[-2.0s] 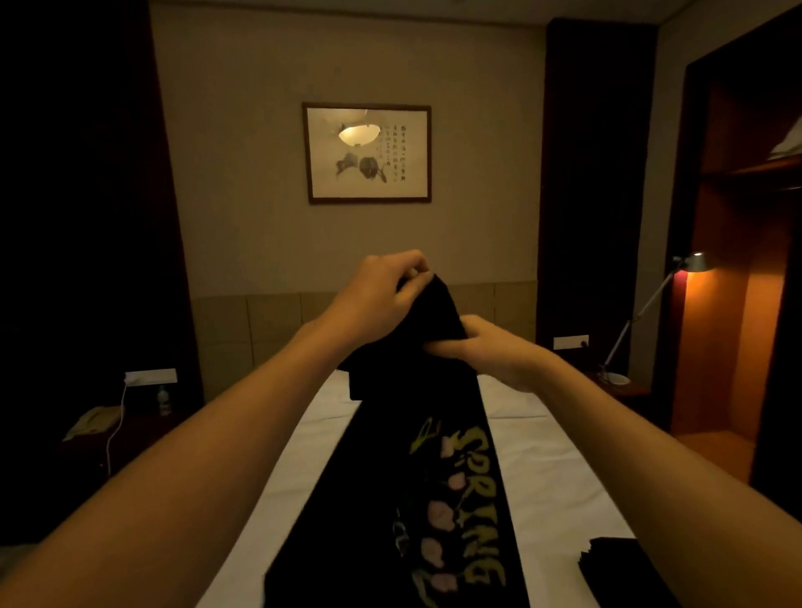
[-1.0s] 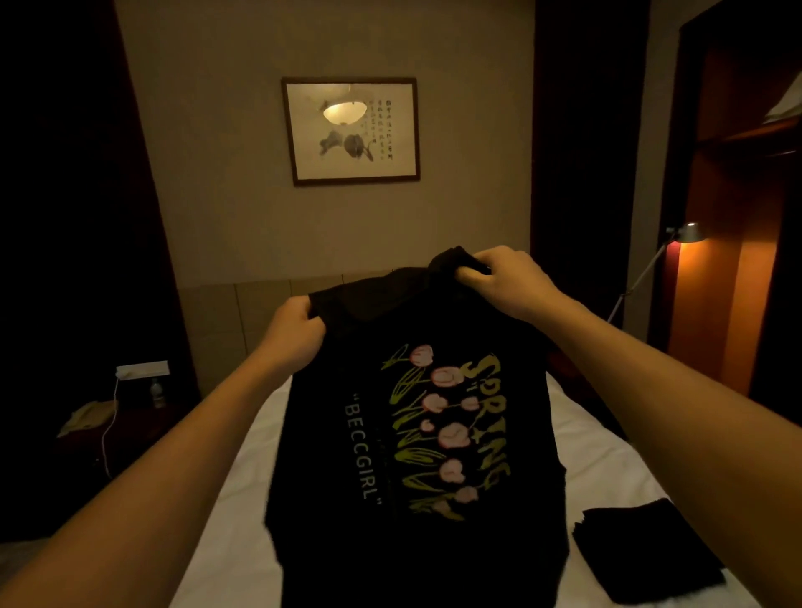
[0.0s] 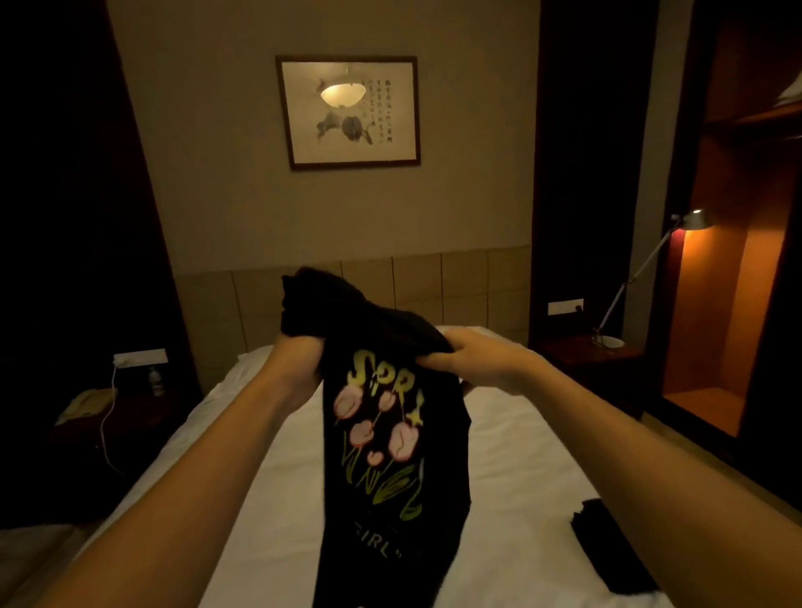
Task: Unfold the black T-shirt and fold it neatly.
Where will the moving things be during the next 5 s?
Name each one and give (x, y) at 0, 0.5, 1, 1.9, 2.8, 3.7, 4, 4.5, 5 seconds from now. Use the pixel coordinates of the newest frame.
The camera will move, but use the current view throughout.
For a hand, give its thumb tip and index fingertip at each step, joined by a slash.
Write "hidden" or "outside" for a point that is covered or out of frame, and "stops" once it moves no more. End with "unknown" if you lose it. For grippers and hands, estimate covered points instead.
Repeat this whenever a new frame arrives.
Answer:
black T-shirt with tulip print: (388, 489) (426, 473) (392, 515) outside outside outside outside outside outside
left hand: (340, 315)/(355, 310) (401, 353)/(401, 323) (351, 358)/(335, 354) (198, 509)/(229, 493) (328, 605)/outside (365, 575)/(340, 599) (362, 566)/(352, 580) (351, 577)/(342, 607) outside
right hand: (418, 356)/(411, 360) (386, 336)/(386, 338) (471, 386)/(458, 380) (506, 459)/(488, 427) (497, 562)/(506, 577) (464, 551)/(466, 562) (456, 549)/(458, 558) (450, 562)/(454, 552) outside

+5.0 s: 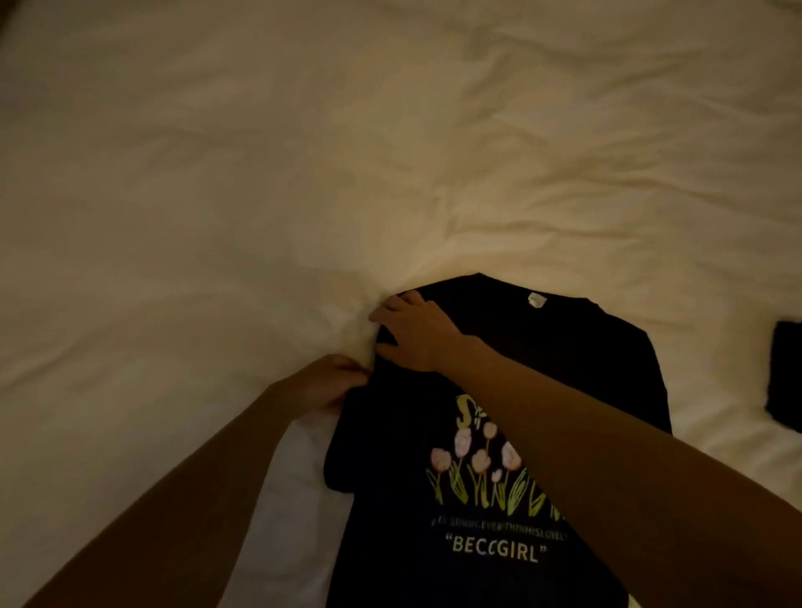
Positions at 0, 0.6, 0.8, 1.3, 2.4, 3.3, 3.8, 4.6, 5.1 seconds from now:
black T-shirt with tulip print: (482, 495) (462, 511) (463, 511) (452, 509) (489, 519) (541, 544) (569, 535) (577, 533) (567, 535)
left hand: (365, 379)/(375, 385) (242, 325)/(258, 336) (239, 330)/(244, 333) (207, 364)/(215, 362) (525, 411)/(515, 397) (641, 411)/(625, 394) (692, 425)/(686, 412) (736, 401)/(722, 406) (714, 406)/(717, 404)
right hand: (375, 340)/(370, 309) (374, 355)/(371, 324) (336, 353)/(345, 304) (317, 310)/(323, 299) (627, 398)/(639, 389) (714, 405)/(700, 419) (757, 481)/(730, 469) (769, 466)/(747, 450) (734, 465)/(722, 468)

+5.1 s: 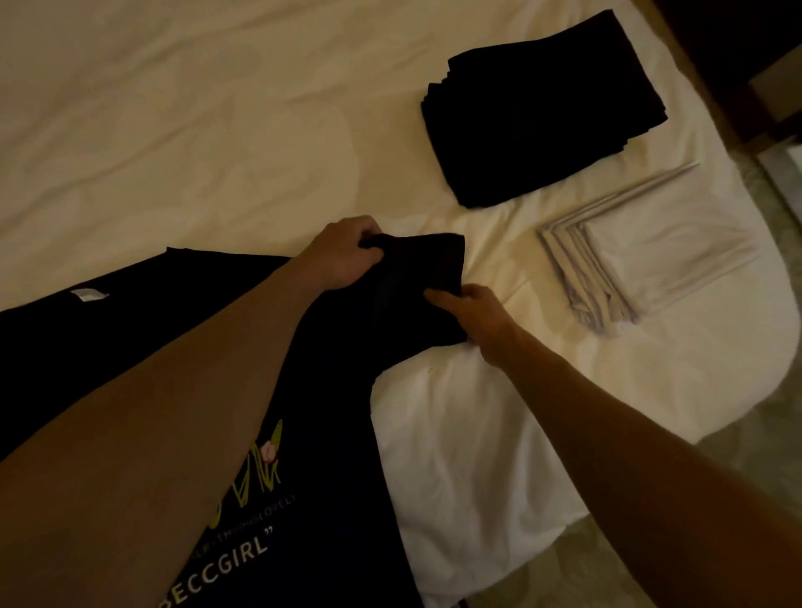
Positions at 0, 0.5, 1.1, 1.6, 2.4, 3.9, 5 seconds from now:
black T-shirt with tulip print: (263, 501) (212, 518) (207, 525) (180, 481) (175, 463) (158, 491) (240, 436)
left hand: (380, 247)/(383, 243) (227, 232)/(216, 216) (31, 324)/(8, 302) outside/(0, 279) outside (37, 314)/(44, 304) (293, 224)/(281, 187)
right hand: (429, 292)/(438, 299) (464, 280)/(488, 269) (187, 280)/(215, 249) (170, 214)/(189, 209) (197, 230)/(220, 196) (167, 237)/(196, 213) (404, 259)/(414, 233)

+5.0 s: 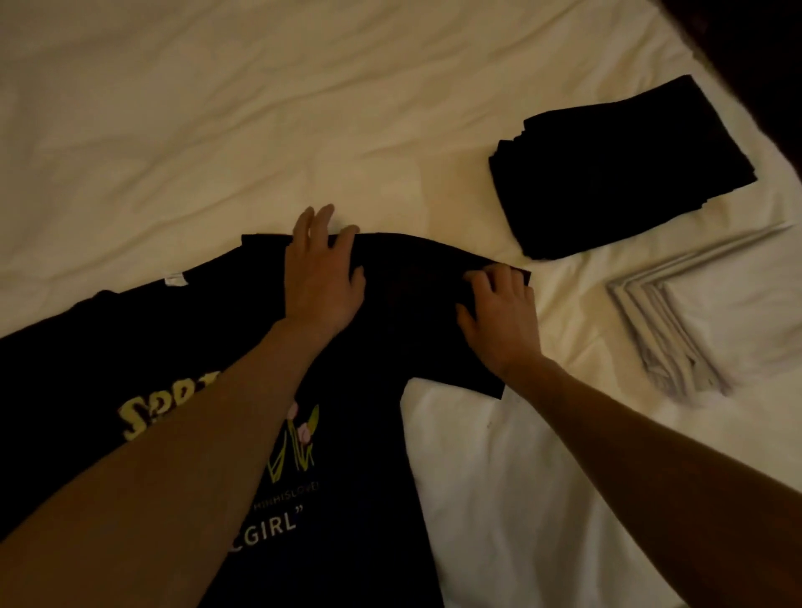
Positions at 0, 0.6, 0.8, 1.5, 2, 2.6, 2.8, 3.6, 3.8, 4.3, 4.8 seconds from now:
black T-shirt with tulip print: (288, 483) (260, 521) (248, 523) (237, 579) (237, 606) outside outside outside outside outside outside
left hand: (357, 269)/(349, 233) (230, 528)/(210, 495) outside/(169, 597) outside outside outside outside outside outside outside outside
right hand: (463, 308)/(474, 283) (373, 504)/(397, 456) (383, 581)/(395, 535) outside outside outside outside outside outside outside outside

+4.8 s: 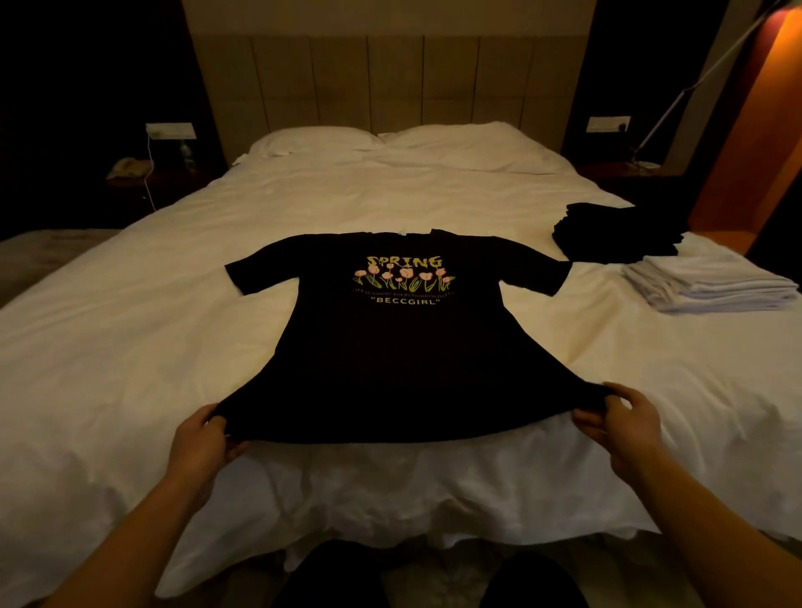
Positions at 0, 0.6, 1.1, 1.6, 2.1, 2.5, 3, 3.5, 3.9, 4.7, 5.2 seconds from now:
black T-shirt with tulip print: (403, 326) (404, 330) (403, 328) (404, 329) (405, 331) (405, 331) (405, 330) (387, 290) (368, 265) (399, 281) (403, 279)
left hand: (223, 420)/(236, 405) (223, 438)/(237, 416) (222, 438)/(237, 422) (233, 429)/(240, 419) (239, 409)/(244, 416) (305, 320)/(288, 322) (273, 296)/(264, 305) (240, 259)/(228, 270) (243, 237)/(245, 240) (381, 236)/(381, 246) (456, 237)/(455, 247)
right hand: (608, 400)/(599, 387) (613, 403)/(597, 394) (601, 419)/(589, 412) (602, 426)/(591, 414) (567, 409)/(571, 416) (500, 328)/(513, 329) (424, 309)/(441, 303) (280, 283)/(280, 296) (262, 273)/(266, 270) (368, 280)/(366, 279) (484, 266)/(481, 270)

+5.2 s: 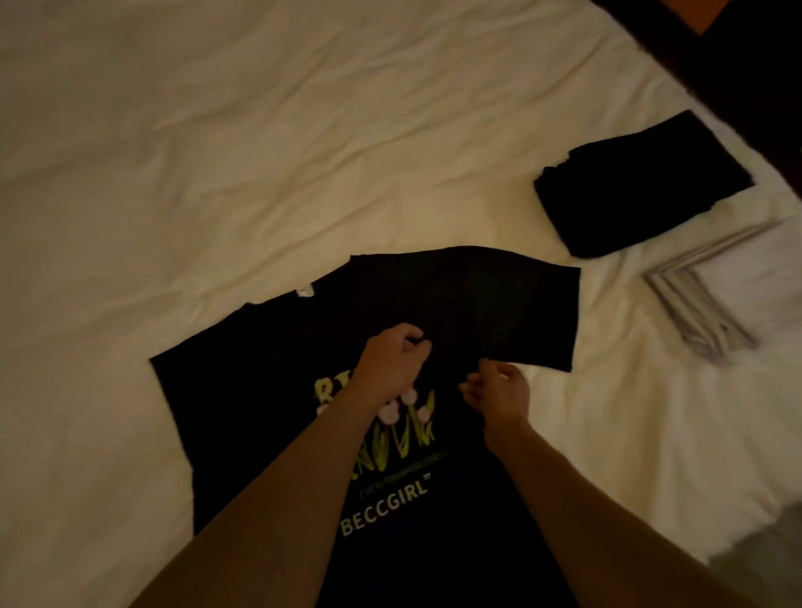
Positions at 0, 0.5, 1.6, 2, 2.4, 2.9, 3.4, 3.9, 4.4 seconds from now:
black T-shirt with tulip print: (382, 501) (397, 435) (406, 472) (385, 491) (380, 495) (378, 488) (379, 485) (374, 469) (368, 461)
left hand: (430, 335)/(425, 331) (554, 298)/(532, 253) (401, 296)/(381, 275) (336, 385)/(295, 368) (310, 390)/(291, 361) (330, 396)/(318, 358) (344, 393)/(325, 363) (232, 350)/(232, 334) (379, 317)/(367, 308)
right hand: (482, 363)/(478, 371) (564, 353)/(567, 364) (464, 367)/(474, 363) (409, 388)/(423, 361) (398, 402)/(407, 391) (355, 376)/(373, 353) (352, 364)/(358, 358) (427, 271)/(431, 266) (411, 280)/(417, 279)

